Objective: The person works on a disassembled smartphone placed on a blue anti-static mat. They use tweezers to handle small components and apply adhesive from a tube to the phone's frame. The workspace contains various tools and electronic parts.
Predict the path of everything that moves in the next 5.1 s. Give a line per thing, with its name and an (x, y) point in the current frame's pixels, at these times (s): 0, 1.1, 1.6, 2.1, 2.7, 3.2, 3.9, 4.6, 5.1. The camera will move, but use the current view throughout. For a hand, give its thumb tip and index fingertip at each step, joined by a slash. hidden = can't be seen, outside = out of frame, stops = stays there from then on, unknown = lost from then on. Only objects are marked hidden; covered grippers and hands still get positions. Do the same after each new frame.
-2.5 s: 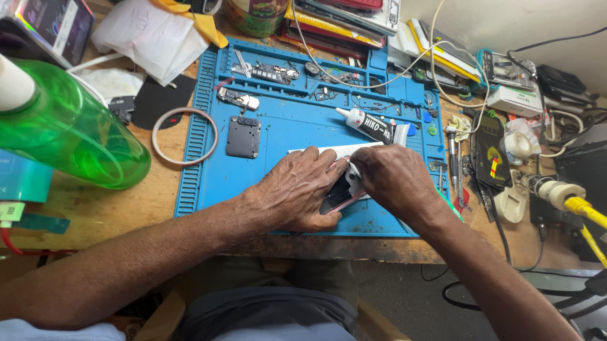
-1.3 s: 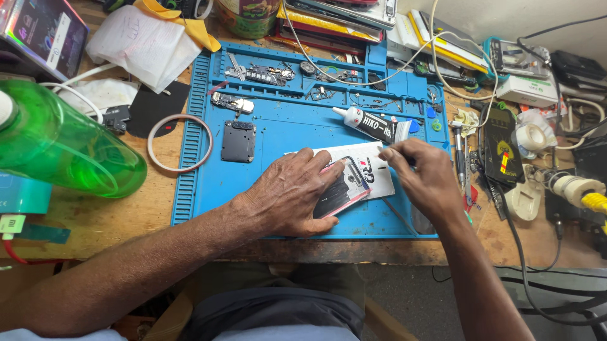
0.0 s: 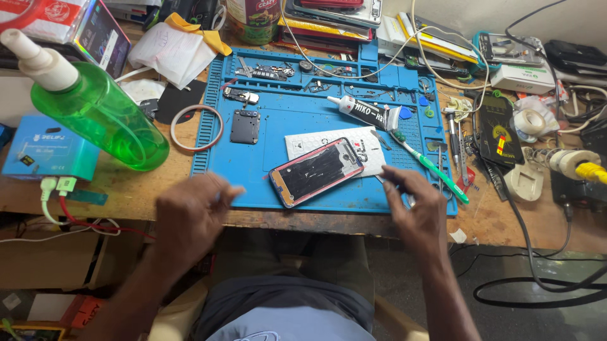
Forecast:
left hand: (239, 191)/(228, 192) (295, 212)/(272, 151) (295, 208)/(265, 149) (293, 211)/(259, 142) (293, 209)/(262, 140) (292, 212)/(263, 143) (294, 216)/(263, 144) (205, 164)/(211, 148) (281, 194)/(282, 153)
right hand: (386, 184)/(384, 165) (308, 190)/(318, 155) (289, 200)/(295, 164) (281, 203)/(287, 167) (308, 182)/(316, 151) (329, 166)/(337, 143) (347, 159)/(349, 137) (391, 158)/(389, 146) (384, 142)/(380, 133)

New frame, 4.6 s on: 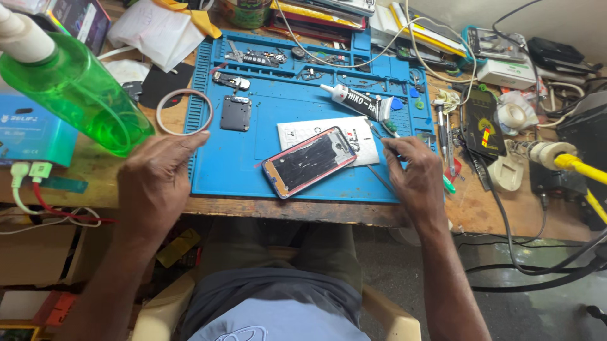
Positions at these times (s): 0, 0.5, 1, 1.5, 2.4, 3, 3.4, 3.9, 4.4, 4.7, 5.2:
red-edged smartphone frame: (309, 162) (309, 162) (316, 154) (327, 163) (330, 168) (347, 153) (335, 153) (337, 146) (336, 144) stops
left hand: (197, 154)/(203, 137) (276, 186)/(277, 144) (313, 187)/(326, 151) (325, 207)/(323, 177) (305, 175)/(315, 135) (332, 178)/(311, 130) (303, 180)/(302, 132) (293, 148)/(306, 142) (292, 147)/(301, 141) (291, 148)/(304, 142) (288, 149)/(307, 143)
right hand: (385, 151)/(383, 139) (378, 136)/(374, 127) (381, 163)/(377, 157) (343, 167)/(337, 161) (407, 239)/(406, 234) (386, 193)/(390, 178) (334, 151)/(332, 137) (323, 147)/(320, 136) (321, 150)/(318, 138) (317, 148)/(315, 137) (312, 141)/(312, 138)

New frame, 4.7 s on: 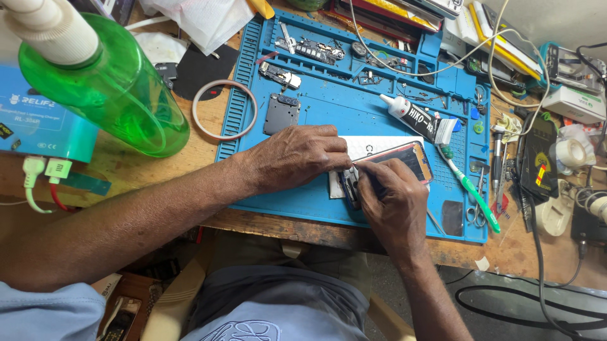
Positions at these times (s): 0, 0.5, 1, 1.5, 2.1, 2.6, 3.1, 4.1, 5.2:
left hand: (331, 167)/(347, 164) (328, 168)/(350, 165) (324, 170)/(351, 162) (325, 170)/(349, 166) (325, 171)/(349, 164) (322, 172)/(344, 164) (324, 170)/(349, 168) (328, 163)/(337, 164) (241, 190)/(251, 193)
right hand: (361, 174)/(361, 161) (357, 166)/(357, 160) (359, 166)/(356, 157) (362, 154)/(354, 151) (362, 165)/(357, 157) (358, 164)/(354, 159) (371, 170)/(372, 168) (359, 190)/(360, 179) (360, 224)/(355, 211)

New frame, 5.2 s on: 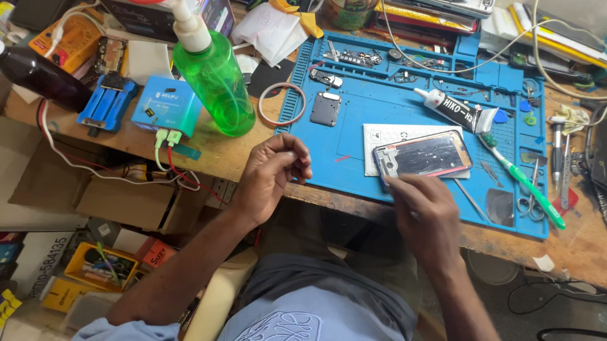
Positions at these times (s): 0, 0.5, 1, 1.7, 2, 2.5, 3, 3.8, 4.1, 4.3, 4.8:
small red tape strip: (342, 158) (342, 158) (342, 158) (344, 166) (345, 170) (346, 176) (373, 183) (368, 189) hidden hidden hidden
left hand: (293, 154)/(301, 155) (275, 177)/(290, 180) (297, 174)/(308, 170) (345, 157)/(364, 151) (344, 156)/(361, 154) (343, 166)/(348, 152) (347, 179)/(366, 174) (332, 189)/(359, 162) (319, 176)/(360, 163) (334, 190)/(356, 174) (342, 231)/(344, 222)
right hand: (395, 192)/(389, 177) (349, 160)/(345, 155) (355, 151)/(349, 145) (430, 191)/(437, 182) (426, 192)/(432, 183) (408, 195)/(412, 184) (379, 195)/(383, 187) (375, 194)/(377, 178) (378, 191)/(379, 186) (377, 194)/(380, 193) (351, 241)/(354, 229)

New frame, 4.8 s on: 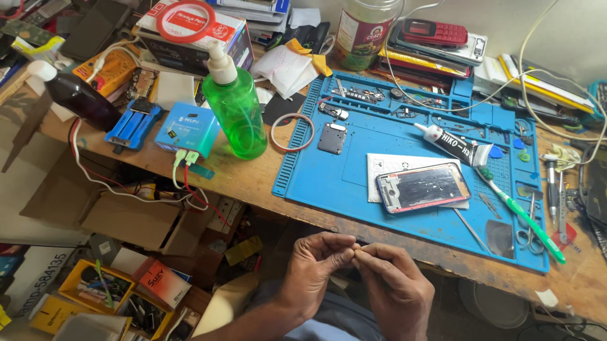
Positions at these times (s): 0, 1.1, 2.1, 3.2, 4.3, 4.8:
red-edged smartphone frame: (422, 188) (422, 188) (422, 188) (422, 188) (422, 188) (438, 189)
left hand: (348, 251)/(351, 243) (301, 250)/(307, 255) (359, 255)/(358, 255) (361, 227)/(359, 207) (357, 263)/(366, 251) (420, 189)/(423, 166)
right hand: (357, 262)/(359, 249) (353, 292)/(348, 265) (385, 303)/(379, 281) (389, 303)/(383, 283) (412, 298)/(413, 277) (451, 235)/(452, 210)

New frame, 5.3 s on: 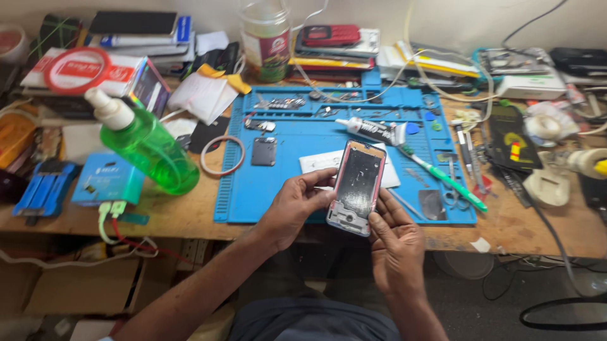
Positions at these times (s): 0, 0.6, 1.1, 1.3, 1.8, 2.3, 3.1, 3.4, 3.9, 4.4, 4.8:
red-edged smartphone frame: (358, 188) (342, 187) (322, 191) (315, 186) (353, 168) (335, 163) stops
small green-tipped tool: hidden hidden hidden hidden hidden hidden hidden (436, 113) (338, 102) (337, 107) (335, 111)
left hand: (333, 195)/(340, 174) (320, 188)/(328, 180) (277, 158)/(326, 153) (271, 164)/(313, 148) (269, 158)/(274, 146) (290, 200)/(288, 159) (337, 114)/(340, 102) (324, 109)/(327, 93) (326, 105)/(325, 104) (335, 113)/(334, 105) (328, 106)/(329, 110)
right hand: (371, 216)/(378, 188) (364, 212)/(355, 197) (348, 209)/(339, 193) (318, 237)/(344, 184) (381, 194)/(375, 143) (382, 181)/(387, 166) (458, 133)/(462, 129) (438, 112)/(438, 116) (352, 103)/(353, 106) (343, 110)/(342, 114) (342, 113)/(340, 115)

